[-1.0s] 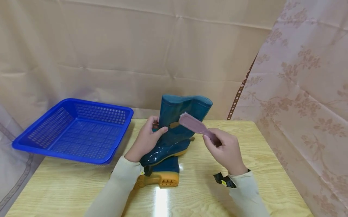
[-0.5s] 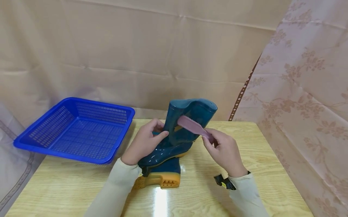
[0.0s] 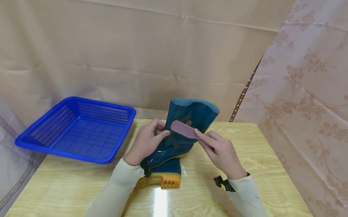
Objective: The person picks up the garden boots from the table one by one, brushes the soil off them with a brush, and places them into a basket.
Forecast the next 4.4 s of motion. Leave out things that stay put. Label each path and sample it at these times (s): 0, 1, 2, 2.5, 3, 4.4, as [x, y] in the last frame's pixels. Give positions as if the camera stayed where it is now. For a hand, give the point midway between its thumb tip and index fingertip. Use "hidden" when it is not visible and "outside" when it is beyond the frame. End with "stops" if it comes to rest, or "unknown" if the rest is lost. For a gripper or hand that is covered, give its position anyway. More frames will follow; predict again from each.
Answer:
brown clump of soil: [188, 124] [184, 122] [179, 121] [186, 123] [184, 121] [183, 122]

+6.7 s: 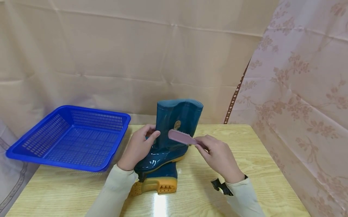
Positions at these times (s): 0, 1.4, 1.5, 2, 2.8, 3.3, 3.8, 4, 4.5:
pink hand brush: [186, 139] [187, 136] [188, 136] [190, 134] [187, 135] [188, 133] [188, 134] [187, 135] [188, 138]
brown clump of soil: [177, 125] [178, 125] [179, 125] [177, 122] [178, 124] [173, 120] [176, 122] stops

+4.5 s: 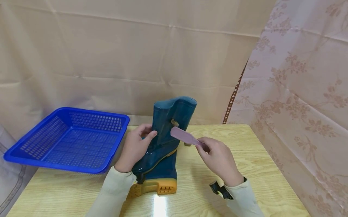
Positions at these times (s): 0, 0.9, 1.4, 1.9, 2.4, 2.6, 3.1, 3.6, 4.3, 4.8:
teal rubber boot with yellow sole: [166, 134] [164, 132] [165, 133] [165, 133] [165, 133] [166, 134] [171, 136] stops
pink hand brush: [187, 138] [188, 138] [191, 139] [195, 141] [195, 138] [185, 138] [187, 140] [189, 148] [189, 144] [192, 132]
brown clump of soil: [175, 122] [175, 125] [176, 127] [179, 136] [191, 186] stops
right hand: [196, 145] [196, 144] [199, 145] [203, 147] [203, 144] [196, 144] [195, 146] [196, 153] [196, 146] [199, 139]

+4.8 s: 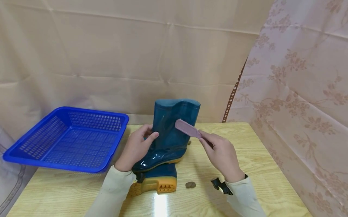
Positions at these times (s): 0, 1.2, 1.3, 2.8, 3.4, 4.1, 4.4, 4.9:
pink hand brush: [191, 131] [188, 142] [187, 140] [187, 146] [187, 141] [187, 141] [189, 146] [188, 143]
right hand: [198, 137] [195, 145] stops

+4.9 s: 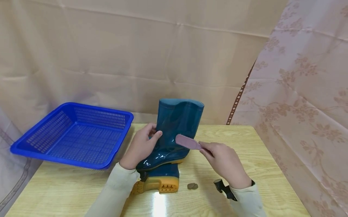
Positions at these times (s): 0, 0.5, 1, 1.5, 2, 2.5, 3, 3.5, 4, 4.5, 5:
pink hand brush: [192, 144] [195, 135] [192, 134] [191, 146] [191, 147] [189, 140] [189, 150] [195, 131] [193, 150] [192, 147] [192, 134]
right hand: [199, 147] [202, 142] [200, 142] [198, 150] [198, 151] [197, 146] [196, 152] [205, 143] [202, 154] [201, 153] [202, 145]

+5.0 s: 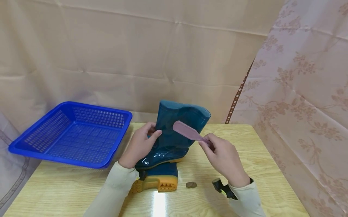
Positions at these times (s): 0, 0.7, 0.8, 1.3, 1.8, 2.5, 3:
teal rubber boot with yellow sole: [174, 134] [176, 134] [176, 135] [176, 135] [169, 139] [154, 130] [133, 107]
pink hand brush: [191, 133] [193, 128] [193, 129] [193, 128] [188, 147] [195, 148] [198, 144]
left hand: [161, 129] [162, 129] [164, 130] [165, 131] [159, 125] [144, 118] [118, 110]
right hand: [201, 144] [201, 142] [202, 141] [203, 141] [200, 155] [203, 156] [204, 152]

